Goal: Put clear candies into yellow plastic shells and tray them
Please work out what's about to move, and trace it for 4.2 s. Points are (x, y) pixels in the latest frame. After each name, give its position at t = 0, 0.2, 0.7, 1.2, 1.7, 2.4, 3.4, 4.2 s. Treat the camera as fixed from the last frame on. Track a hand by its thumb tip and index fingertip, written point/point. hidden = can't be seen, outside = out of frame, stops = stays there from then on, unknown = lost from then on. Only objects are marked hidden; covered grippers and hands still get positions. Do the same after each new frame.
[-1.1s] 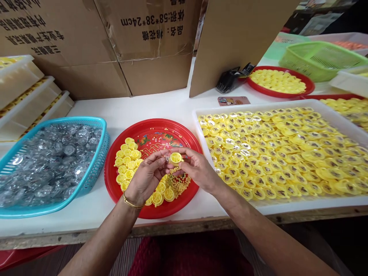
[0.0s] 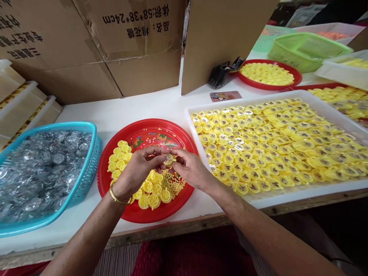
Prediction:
yellow plastic shell: (170, 160) (169, 160) (171, 156) (174, 159) (284, 116) hidden hidden hidden
left hand: (168, 156)/(170, 153) (168, 156)/(170, 153) (171, 158)/(169, 153) (176, 159)/(174, 153) (163, 163)/(163, 162) (162, 171)/(163, 169) unknown
right hand: (172, 163)/(163, 151) (172, 162)/(165, 151) (170, 158)/(166, 150) (175, 160)/(171, 153) (283, 108)/(284, 107) (262, 105)/(266, 106) (166, 181)/(155, 175) (163, 179)/(156, 173)

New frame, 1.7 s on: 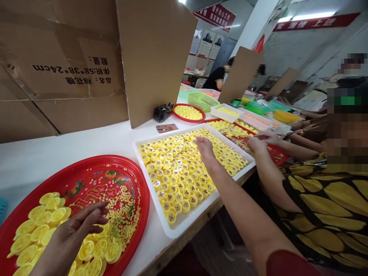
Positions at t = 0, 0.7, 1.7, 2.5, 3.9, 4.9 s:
yellow plastic shell: hidden hidden (100, 230) (100, 227) (118, 206) (117, 195)
clear round candy piece: hidden hidden hidden hidden (89, 228) (107, 200)
left hand: (102, 208)/(107, 205) (105, 218)/(110, 214) unknown
right hand: (194, 137)/(196, 136) (187, 135)/(190, 135) (111, 229)/(98, 226) (109, 228)/(100, 223) (118, 210)/(115, 200) (114, 202)/(111, 191)

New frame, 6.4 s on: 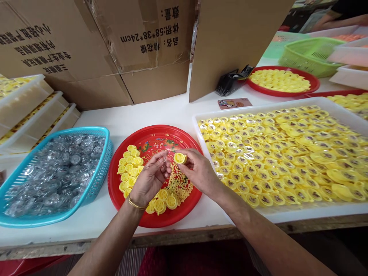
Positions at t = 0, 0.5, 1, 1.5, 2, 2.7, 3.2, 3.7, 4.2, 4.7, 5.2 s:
yellow plastic shell: (179, 158) (180, 159) (181, 158) (179, 158) (179, 156) (218, 167) (247, 143) hidden hidden hidden hidden
clear round candy piece: (169, 155) (175, 158) (180, 157) hidden hidden hidden hidden hidden hidden hidden hidden
yellow plastic shell: hidden hidden hidden hidden hidden hidden hidden (154, 180) (155, 178) (163, 171) (178, 172)
clear round candy piece: hidden hidden hidden hidden hidden hidden hidden hidden hidden (75, 167) (159, 169)
left hand: (165, 159)/(167, 152) (177, 160)/(178, 154) (184, 157)/(179, 155) (183, 159)/(179, 158) (184, 160)/(182, 155) (213, 173)/(203, 163) (188, 175)/(186, 171) (82, 163)/(86, 160) (85, 173)/(85, 172) (74, 167)/(75, 162) (162, 172)/(161, 170)
right hand: (180, 163)/(175, 152) (181, 163)/(175, 153) (180, 161)/(176, 154) (179, 157)/(177, 154) (182, 158)/(177, 148) (226, 158)/(218, 153) (250, 136)/(249, 137) (208, 147)/(204, 144) (156, 179)/(153, 175) (165, 171)/(162, 168) (177, 175)/(174, 167)

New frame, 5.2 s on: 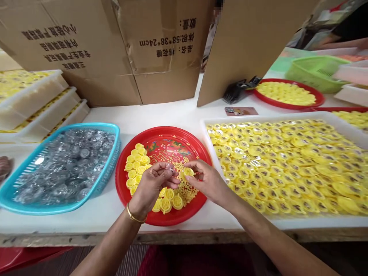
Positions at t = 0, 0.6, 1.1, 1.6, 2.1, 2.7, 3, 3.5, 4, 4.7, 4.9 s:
yellow plastic shell: (188, 172) (190, 168) (189, 169) (187, 169) (186, 170) (188, 169) (189, 167) (193, 164) (188, 167) stops
clear round candy piece: (171, 167) (180, 166) (180, 166) (180, 166) (180, 167) (186, 168) (186, 165) (183, 164) (182, 165) (188, 166) (188, 167)
left hand: (174, 170)/(172, 168) (178, 166)/(181, 163) (180, 163)/(176, 171) (175, 164)/(175, 170) (179, 167)/(180, 162) (187, 166)/(185, 163) (186, 163)/(184, 160) (183, 160)/(182, 157) (184, 162)/(182, 160) (189, 163)/(187, 162) (190, 163)/(186, 163)

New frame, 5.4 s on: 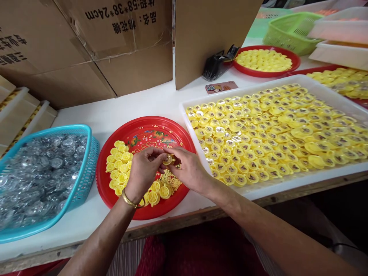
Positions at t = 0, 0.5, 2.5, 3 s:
left hand: (168, 154)/(167, 155) (170, 154)/(168, 153) (141, 164)/(147, 161) (122, 173)/(129, 172)
right hand: (169, 163)/(160, 149) (171, 156)/(166, 143) unknown

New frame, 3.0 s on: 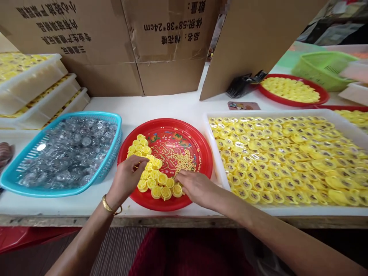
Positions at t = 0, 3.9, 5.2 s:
round red tray of yellow shells: (165, 163) (165, 166) (157, 174)
left hand: (147, 162)/(151, 163) (133, 173)/(131, 169) (119, 175)/(120, 168)
right hand: (186, 186)/(176, 185) (212, 204)/(206, 187) (214, 207)/(206, 201)

